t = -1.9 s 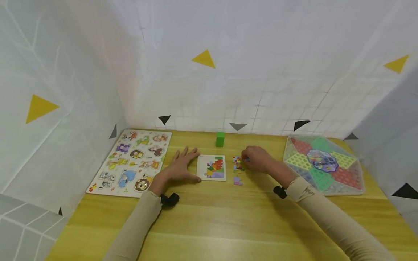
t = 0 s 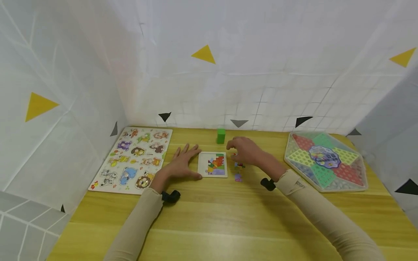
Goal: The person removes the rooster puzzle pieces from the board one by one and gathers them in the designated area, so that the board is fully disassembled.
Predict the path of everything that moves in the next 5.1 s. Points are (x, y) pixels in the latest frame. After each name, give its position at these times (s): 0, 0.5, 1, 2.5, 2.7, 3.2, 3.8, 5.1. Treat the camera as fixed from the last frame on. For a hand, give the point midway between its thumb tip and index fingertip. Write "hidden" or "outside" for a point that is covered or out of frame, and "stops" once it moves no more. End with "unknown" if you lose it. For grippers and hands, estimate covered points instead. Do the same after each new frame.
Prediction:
multicolored rooster body jigsaw piece: (212, 164) (212, 164) (212, 164) (212, 162) (212, 161) (214, 159) (231, 156) (257, 155)
right hand: (233, 154) (223, 159) (216, 163) (214, 165) (214, 165) (215, 165) (231, 160) (258, 160)

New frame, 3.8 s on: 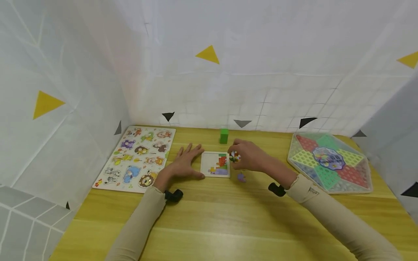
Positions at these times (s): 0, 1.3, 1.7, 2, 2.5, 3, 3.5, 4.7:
multicolored rooster body jigsaw piece: (234, 157) (260, 156) (257, 162) (256, 163) stops
right hand: (234, 161) (261, 161) (260, 166) (257, 168) (256, 171) (253, 169) (240, 168) (217, 172)

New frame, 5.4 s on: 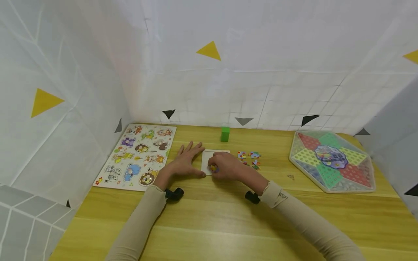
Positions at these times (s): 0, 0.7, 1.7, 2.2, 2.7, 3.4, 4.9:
purple and orange jigsaw piece: (214, 168) (213, 168) (220, 167) (231, 163) (244, 162) (253, 166) (256, 176)
right hand: (215, 171) (216, 172) (221, 170) (232, 167) (244, 167) (255, 170) (257, 180)

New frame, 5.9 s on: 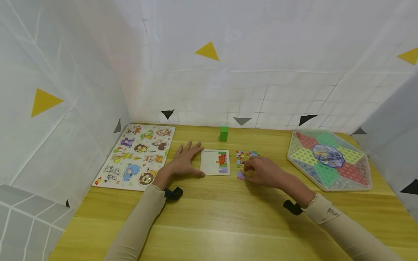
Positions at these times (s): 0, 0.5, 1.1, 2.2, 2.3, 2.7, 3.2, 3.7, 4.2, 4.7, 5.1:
green and red jigsaw piece: (222, 154) (222, 154) (222, 154) (222, 154) (221, 155) (221, 154) (220, 153) (222, 154) (229, 156) (243, 155) (254, 155)
right hand: (249, 176) (241, 170) (232, 163) (224, 160) (224, 160) (224, 161) (222, 158) (223, 158) (229, 161) (244, 159) (254, 159)

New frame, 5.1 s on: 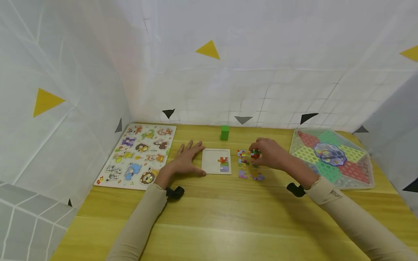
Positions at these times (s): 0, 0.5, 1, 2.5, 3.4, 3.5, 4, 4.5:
green and red jigsaw piece: (255, 154) (264, 151) (267, 152) hidden hidden hidden (266, 154) (266, 154)
right hand: (255, 158) (263, 155) (268, 155) (256, 155) (238, 156) (235, 156) (228, 159) (223, 160)

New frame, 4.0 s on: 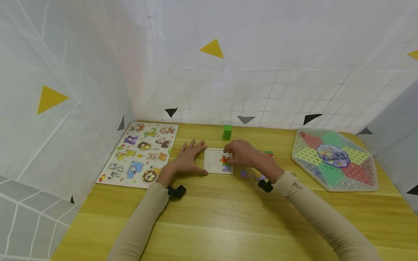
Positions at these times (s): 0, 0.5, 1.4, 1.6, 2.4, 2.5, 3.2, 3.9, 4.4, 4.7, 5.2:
red-orange jigsaw piece: (225, 159) (224, 159) (225, 159) (225, 159) (225, 160) (225, 160) (231, 159) (247, 157) (258, 157) (264, 160) (271, 161)
right hand: (230, 159) (226, 160) (226, 161) (227, 161) (227, 163) (227, 163) (231, 163) (250, 164) (260, 163) (265, 165) (273, 166)

